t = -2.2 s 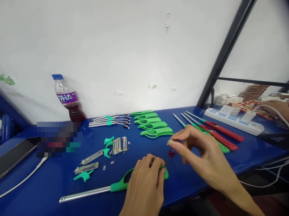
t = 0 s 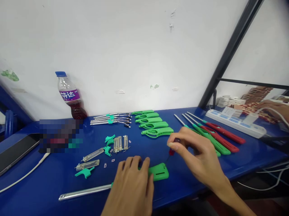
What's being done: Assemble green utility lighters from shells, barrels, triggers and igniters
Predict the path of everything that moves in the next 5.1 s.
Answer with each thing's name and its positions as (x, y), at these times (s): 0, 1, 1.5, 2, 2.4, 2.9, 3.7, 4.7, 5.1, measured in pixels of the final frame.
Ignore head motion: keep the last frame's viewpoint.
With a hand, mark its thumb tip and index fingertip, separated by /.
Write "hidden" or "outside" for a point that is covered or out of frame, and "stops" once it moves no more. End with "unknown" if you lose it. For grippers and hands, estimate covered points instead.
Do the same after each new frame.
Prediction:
small screwdriver with red and purple handle: (172, 152) (144, 144) stops
assembled green utility lighter: (151, 174) (176, 145) (187, 132) (186, 137) stops
green shell half with open ribbed interior: (158, 134) (158, 134) (158, 134) (158, 134) (158, 134) (161, 140) (154, 171) hidden hidden
smooth green shell cover half: (158, 131) (158, 131) (158, 131) (158, 131) (158, 131) (162, 138) (154, 166) (167, 137) (167, 137)
right hand: (168, 141)/(169, 147) (161, 152)/(156, 150) (199, 137)/(193, 131) (188, 140)/(189, 140) (164, 141)/(161, 133) (166, 142)/(168, 139) (160, 175)/(164, 169) unknown

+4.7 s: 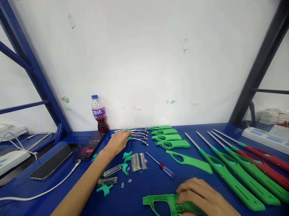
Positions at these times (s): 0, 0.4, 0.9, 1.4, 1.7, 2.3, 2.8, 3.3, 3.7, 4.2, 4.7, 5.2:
green shell half with open ribbed interior: hidden hidden (180, 205) (177, 205) (176, 206) (176, 205) (176, 206) (177, 206) (177, 206) (176, 207) (176, 207) (177, 212)
metal barrel with teal collar and wired igniter: (129, 137) (128, 134) (146, 202) (142, 208) (143, 209) (138, 207) (139, 208) (138, 208) stops
left hand: (132, 142)/(131, 136) (131, 138)/(130, 133) (142, 212)/(146, 188) (137, 214)/(145, 199) (137, 215)/(147, 200) outside/(149, 200) outside/(152, 198) outside/(150, 200) (128, 215)/(150, 200) outside/(149, 203) outside/(149, 200) outside/(149, 200)

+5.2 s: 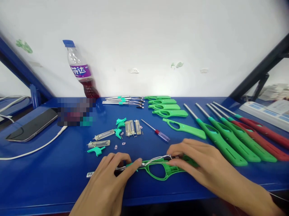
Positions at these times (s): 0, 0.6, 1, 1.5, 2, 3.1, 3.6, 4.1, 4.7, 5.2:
metal barrel with teal collar and wired igniter: (129, 166) (129, 165) (129, 165) (130, 165) (129, 165) (108, 172) stops
teal plastic trigger: (97, 151) (97, 151) (97, 151) (97, 151) (97, 151) (97, 151) (123, 159) (155, 169) (164, 169) (166, 168)
left hand: (120, 173)/(142, 159) (120, 173)/(141, 160) (120, 172)/(142, 160) (120, 172)/(142, 160) (121, 172)/(142, 160) (88, 146)/(90, 147) unknown
right hand: (171, 163)/(169, 157) (175, 174)/(174, 167) (179, 170)/(174, 167) (180, 169)/(173, 169) (178, 169)/(173, 167) (179, 171)/(173, 168) (178, 170)/(173, 167) (178, 169)/(174, 167) (179, 170)/(175, 168) (178, 169)/(177, 170)

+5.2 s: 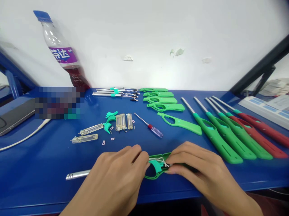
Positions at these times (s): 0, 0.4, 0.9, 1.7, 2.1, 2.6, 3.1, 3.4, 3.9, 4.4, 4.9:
left hand: (128, 167)/(142, 172) (125, 169)/(141, 172) (126, 167)/(141, 167) (126, 169)/(142, 167) (126, 169)/(142, 167) (125, 171)/(142, 170) (125, 171)/(143, 170) (123, 172)/(144, 167) (124, 172)/(142, 171) (124, 173)/(142, 169) (125, 174)/(143, 170)
right hand: (168, 168)/(167, 168) (168, 167)/(167, 167) (169, 166)/(167, 166) (170, 165)/(168, 166) (170, 164)/(169, 165) (175, 159)/(168, 160) (170, 158)/(162, 157) (166, 157)/(161, 158) (167, 155)/(160, 156) (164, 151)/(157, 150) (173, 173)/(170, 163)

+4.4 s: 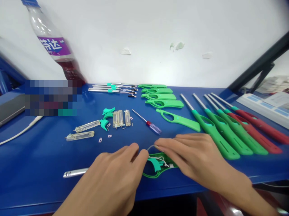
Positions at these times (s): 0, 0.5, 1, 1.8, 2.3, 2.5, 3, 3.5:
teal plastic trigger: (156, 164) (156, 164) (157, 164) (159, 165) (151, 159) (150, 160) (150, 160) hidden
left hand: (121, 171)/(140, 166) (122, 171)/(141, 167) (128, 169)/(147, 167) (132, 168)/(148, 172) (129, 170)/(152, 170) (128, 171)/(152, 171) (140, 166)/(152, 172) (143, 167)/(152, 171)
right hand: (163, 148)/(156, 147) (172, 170)/(168, 160) (174, 164)/(168, 163) (170, 164)/(168, 167) (171, 162)/(169, 167) (171, 161)/(170, 166) (172, 163)/(169, 169) (167, 163)/(169, 169)

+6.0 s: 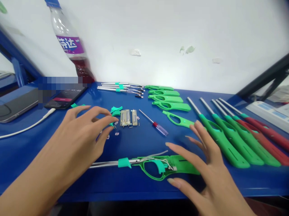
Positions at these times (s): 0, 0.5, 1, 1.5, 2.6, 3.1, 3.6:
clear plastic fuel tank: (123, 118) (123, 118) (123, 118) (127, 127) (187, 178) (188, 164) (187, 163)
left hand: (111, 126)/(117, 124) (109, 122)/(113, 119) (114, 125)/(124, 118) (125, 133)/(130, 128) (179, 176)/(195, 176) (115, 131)/(119, 131) (114, 131)/(117, 136)
right hand: (173, 174)/(169, 148) (173, 170)/(169, 145) (173, 170)/(168, 148) (173, 170)/(168, 152) (183, 175)/(180, 151) (188, 167)/(182, 159) (186, 164)/(181, 158)

